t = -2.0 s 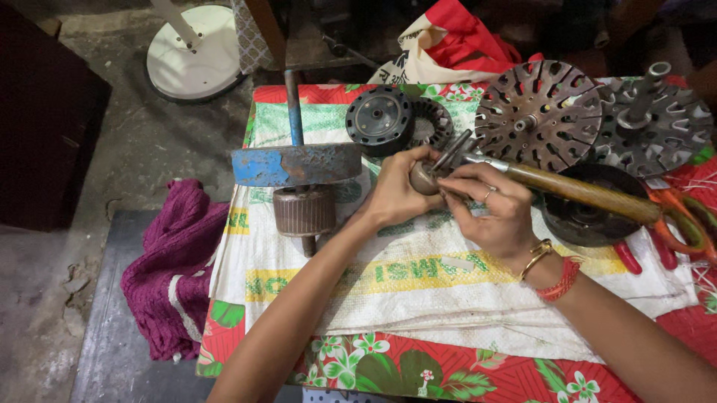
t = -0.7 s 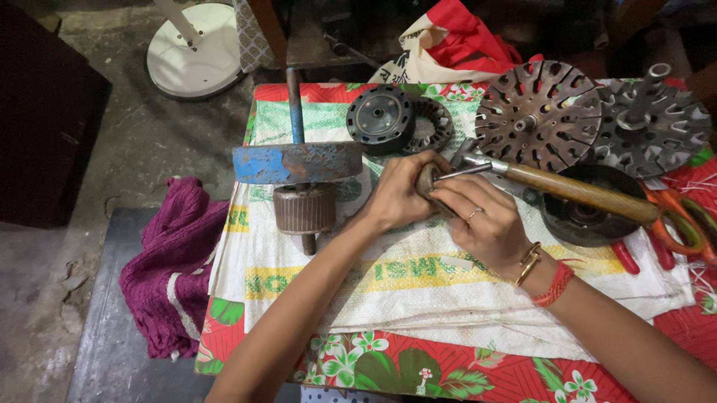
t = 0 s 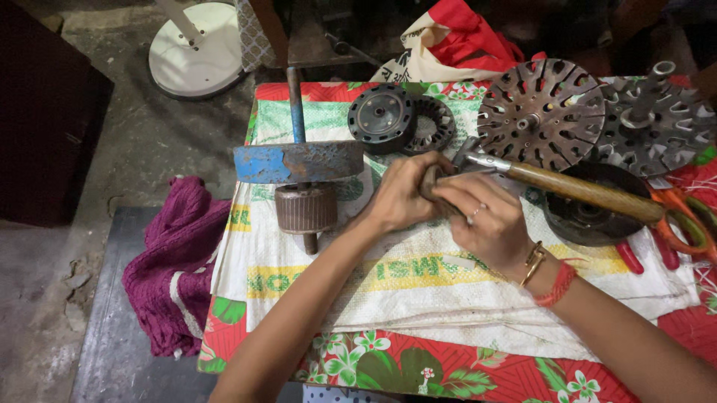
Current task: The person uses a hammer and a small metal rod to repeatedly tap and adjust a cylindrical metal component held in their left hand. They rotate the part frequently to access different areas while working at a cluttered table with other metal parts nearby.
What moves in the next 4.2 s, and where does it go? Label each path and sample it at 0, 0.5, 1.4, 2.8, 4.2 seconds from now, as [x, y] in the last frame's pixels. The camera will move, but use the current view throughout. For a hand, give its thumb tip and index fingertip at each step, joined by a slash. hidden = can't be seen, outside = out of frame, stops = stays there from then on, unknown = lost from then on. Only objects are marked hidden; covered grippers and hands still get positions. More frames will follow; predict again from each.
dark brown piece of sandpaper: [444, 204] [443, 206] [451, 187] [452, 196] [460, 186]
left hand: [444, 205]/[446, 173] [444, 203]/[446, 169] [448, 195]/[445, 169] [443, 197]/[444, 172] [449, 195]/[439, 157]
right hand: [458, 209]/[440, 187] [455, 209]/[439, 191] [448, 185]/[447, 170] [445, 196]/[448, 183] [441, 181]/[448, 162]

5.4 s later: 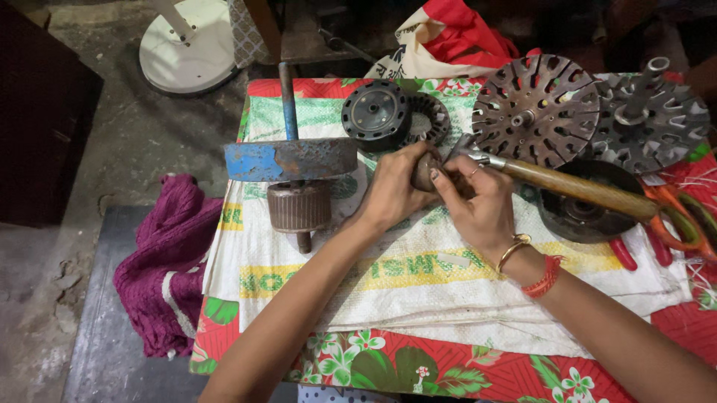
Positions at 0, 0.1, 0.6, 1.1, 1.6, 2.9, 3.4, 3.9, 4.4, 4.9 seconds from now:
dark brown piece of sandpaper: [459, 184] [460, 184] [466, 188] [468, 191] [461, 183] [453, 195] [450, 191] [439, 184] [446, 190] [448, 185]
left hand: [443, 191]/[434, 151] [444, 190]/[435, 155] [440, 192]/[434, 153] [442, 194]/[435, 156] [445, 195]/[436, 153] [455, 192]/[435, 161] stops
right hand: [438, 174]/[445, 175] [441, 173]/[445, 166] [440, 181]/[441, 156] [446, 189]/[447, 174] [455, 173]/[463, 151] [461, 172]/[470, 148] [464, 168]/[470, 143] [460, 168]/[459, 150] [462, 170]/[463, 148] [465, 165]/[471, 139]

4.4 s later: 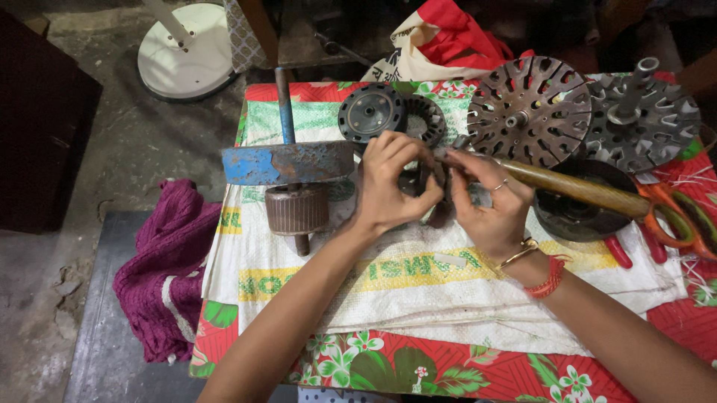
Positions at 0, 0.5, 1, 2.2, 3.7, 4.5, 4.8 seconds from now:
dark brown piece of sandpaper: [441, 190] [444, 185] [446, 191] [453, 173] [431, 167] stops
left hand: [432, 181]/[428, 165] [434, 184]/[429, 165] [426, 167]/[428, 157] [419, 188]/[437, 152] [430, 184]/[432, 155] [427, 187]/[436, 155] [427, 192]/[435, 157]
right hand: [457, 170]/[458, 148] [461, 165]/[466, 140] [436, 198]/[444, 155] [475, 162]/[465, 138] [450, 185]/[427, 174] [448, 187]/[428, 182] [444, 192]/[425, 191]

